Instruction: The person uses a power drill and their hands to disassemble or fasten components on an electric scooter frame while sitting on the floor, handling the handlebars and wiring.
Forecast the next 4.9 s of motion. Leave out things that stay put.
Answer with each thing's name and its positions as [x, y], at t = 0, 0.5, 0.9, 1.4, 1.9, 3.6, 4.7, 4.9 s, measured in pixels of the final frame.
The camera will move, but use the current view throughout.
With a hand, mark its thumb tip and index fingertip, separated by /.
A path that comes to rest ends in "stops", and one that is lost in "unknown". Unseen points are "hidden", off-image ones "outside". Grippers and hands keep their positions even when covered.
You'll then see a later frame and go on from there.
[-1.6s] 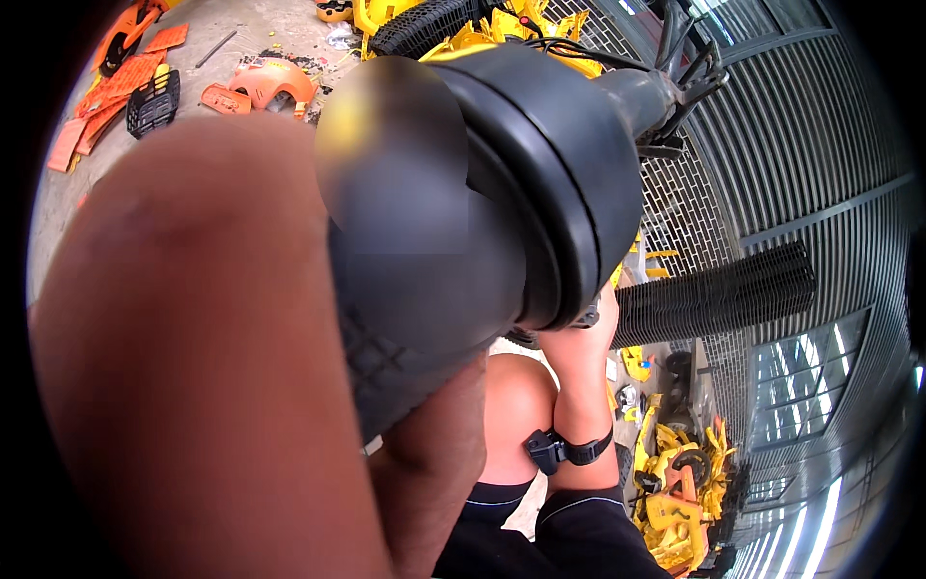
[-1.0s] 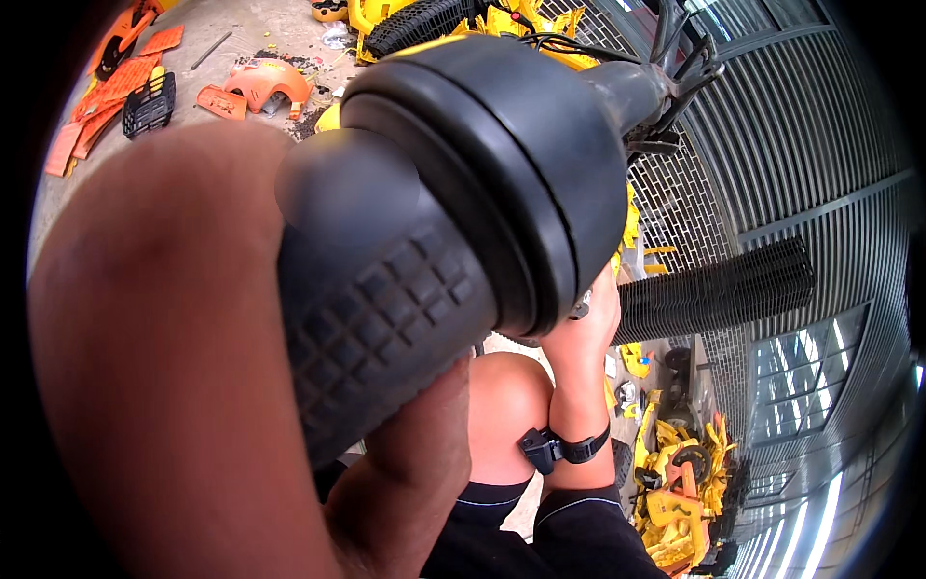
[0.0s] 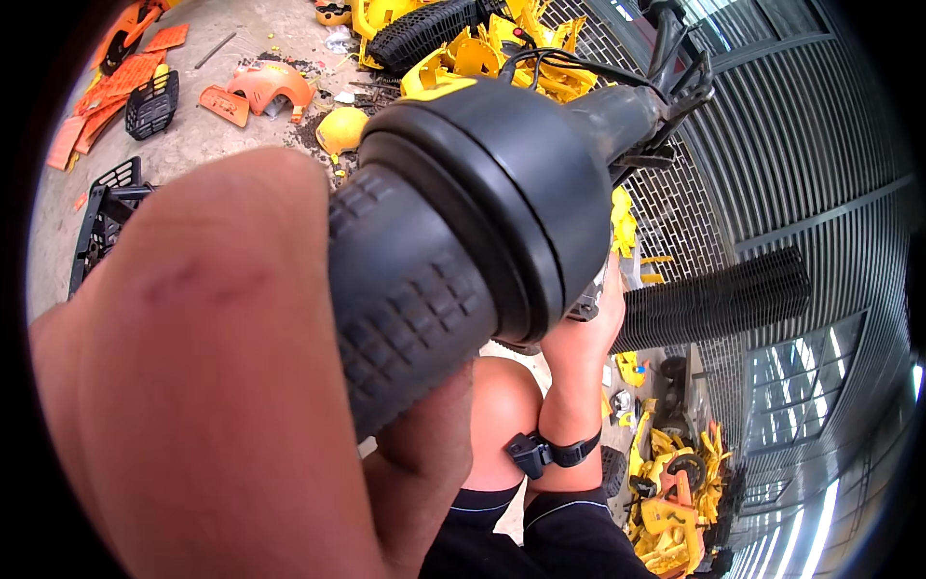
grey cordless power drill: [587, 300] [600, 264] [603, 248] [592, 251] [592, 264] [608, 271] [579, 268] [575, 267]
left hand: [355, 234]/[326, 101] [361, 236]/[332, 101] [370, 238]/[340, 101] [363, 238]/[333, 100] [360, 238]/[330, 97] [369, 232]/[349, 82] unknown
right hand: [538, 271]/[583, 234] [541, 263]/[585, 233] [544, 254]/[587, 225] [551, 267]/[587, 229] [546, 275]/[599, 243] [564, 276]/[608, 249] [550, 282]/[584, 241] [545, 283]/[582, 242]

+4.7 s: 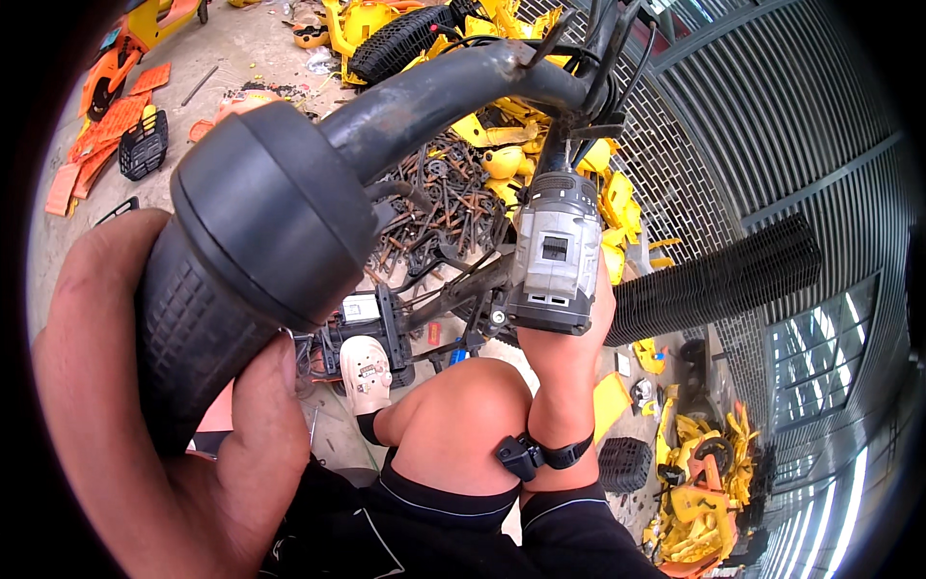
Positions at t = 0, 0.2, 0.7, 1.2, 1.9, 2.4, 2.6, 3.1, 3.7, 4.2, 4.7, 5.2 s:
grey cordless power drill: [554, 256] [550, 256] [581, 254] [581, 250] [586, 246] [585, 234] [587, 232] [598, 261] [611, 296] [516, 336] [516, 347] [486, 367]
right hand: [525, 274]/[555, 228] [521, 276]/[554, 229] [532, 280]/[557, 247] [536, 277]/[561, 244] [537, 269]/[566, 238] [537, 263]/[567, 228] [535, 261]/[570, 228] [542, 272]/[567, 242] [548, 329]/[532, 259] [448, 406]/[411, 317] [434, 421]/[409, 315] [434, 454]/[370, 370]

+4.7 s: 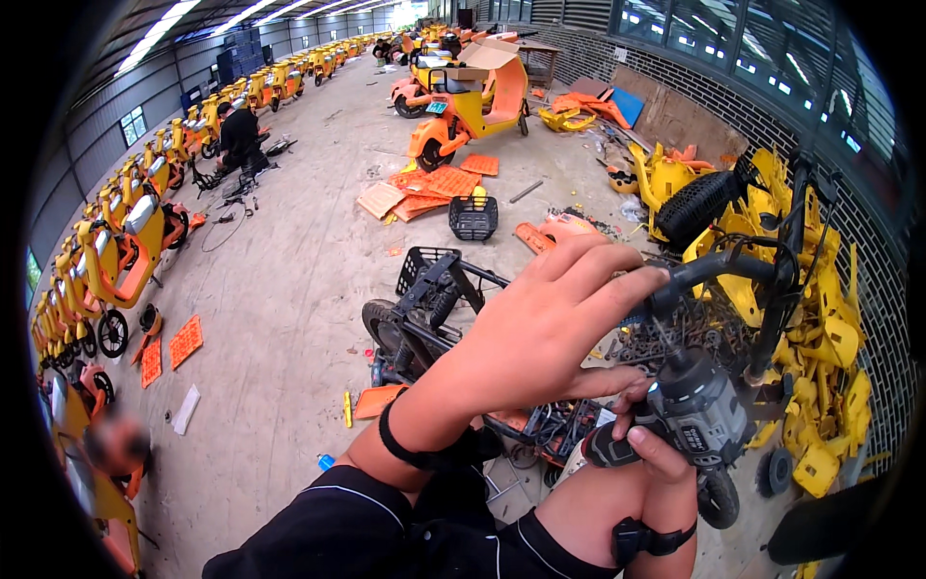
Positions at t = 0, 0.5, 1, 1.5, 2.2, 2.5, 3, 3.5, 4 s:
grey cordless power drill: [692, 413] [671, 407] [668, 406] [674, 401] [677, 406] [679, 408] stops
left hand: [628, 368]/[656, 275] [620, 383]/[647, 336] [617, 391]/[641, 353] [613, 384]/[633, 348] [608, 377]/[624, 355] [604, 376]/[620, 355] [603, 381]/[627, 363] [600, 369]/[617, 358] [598, 368]/[623, 350]
right hand: [632, 436]/[649, 375] [624, 440]/[622, 384] [617, 443]/[609, 384] [634, 449]/[614, 392] [638, 456]/[616, 414] [641, 456]/[619, 413] [637, 457]/[617, 412] [632, 456]/[626, 406] [631, 457]/[633, 404]

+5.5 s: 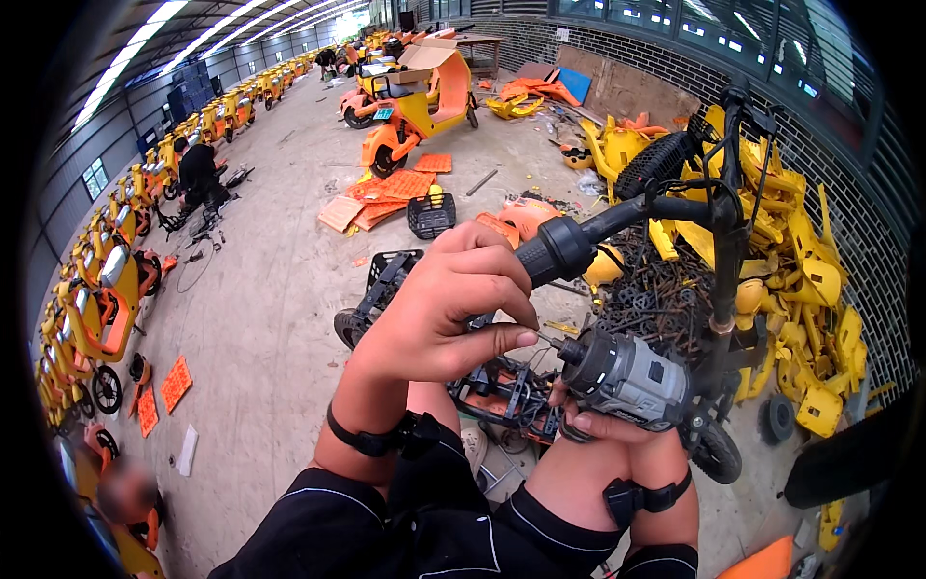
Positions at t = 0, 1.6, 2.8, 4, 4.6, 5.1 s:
grey cordless power drill: [622, 382] [656, 376] [610, 387] [670, 373] [647, 343] [647, 349]
left hand: [530, 348]/[523, 327] [281, 360]/[275, 351] [465, 344]/[443, 318] [302, 429]/[297, 419] [379, 292]/[375, 247] [545, 291]/[515, 247]
right hand: [573, 419]/[563, 372] [605, 401]/[604, 352] [558, 411]/[557, 383] [617, 404]/[627, 334] [595, 374]/[591, 330] [591, 375]/[592, 327]

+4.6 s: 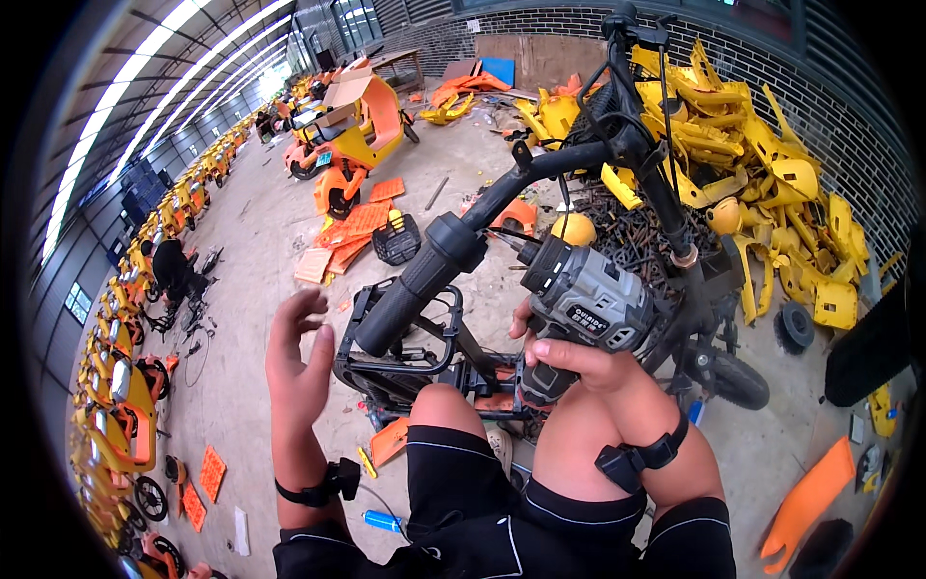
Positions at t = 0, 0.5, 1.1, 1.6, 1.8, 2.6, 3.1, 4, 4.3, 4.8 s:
grey cordless power drill: [583, 301] [586, 307] [587, 303] [594, 297] [591, 291] [593, 275] [594, 273] [590, 271] [619, 294] [654, 293]
left hand: [324, 333]/[309, 295] [458, 285]/[417, 254] [455, 286]/[413, 255] [456, 286]/[414, 256] [456, 286]/[415, 257] [458, 285]/[416, 259] [457, 286]/[415, 256] [458, 285]/[416, 256] [460, 292]/[421, 260] [458, 287]/[416, 265]
right hand: [536, 349]/[521, 306] [533, 351]/[522, 303] [536, 347]/[523, 306] [534, 333]/[525, 296] [529, 322]/[525, 286] [530, 297]/[524, 263] [531, 291]/[531, 262] [529, 294]/[525, 264] [566, 315]/[563, 268] [624, 306]/[618, 231]

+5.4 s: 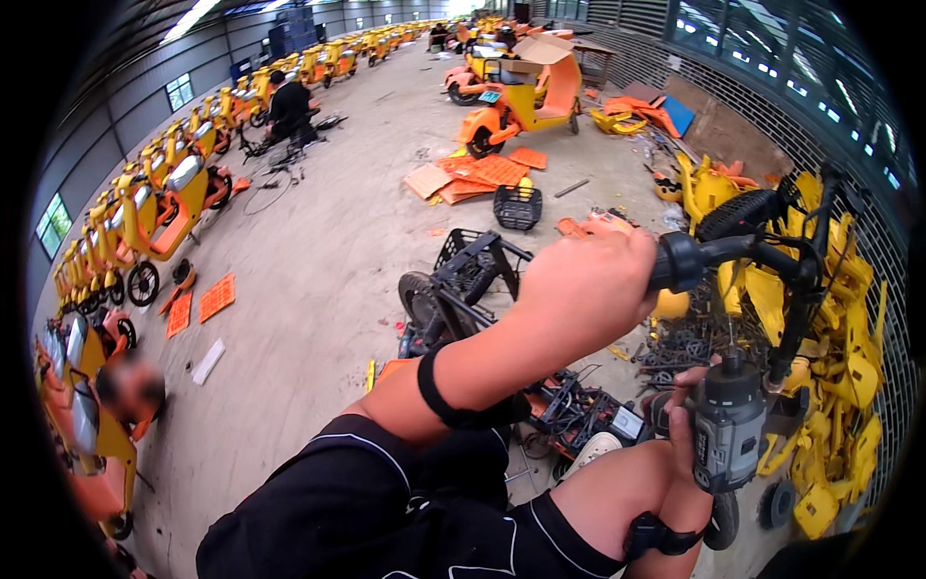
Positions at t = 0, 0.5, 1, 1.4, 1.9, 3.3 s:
grey cordless power drill: [723, 424] [751, 409] [741, 462] [782, 499] [718, 502] [703, 536]
left hand: [634, 290]/[625, 250] [634, 280]/[637, 242] [515, 313]/[510, 306] [526, 349]/[513, 338] [520, 350]/[512, 339] [495, 301]/[509, 278]
right hand: [675, 406]/[709, 357] [719, 417]/[739, 345] [690, 454]/[737, 391] [743, 481]/[796, 425] [717, 509]/[746, 452] [707, 528]/[709, 515]

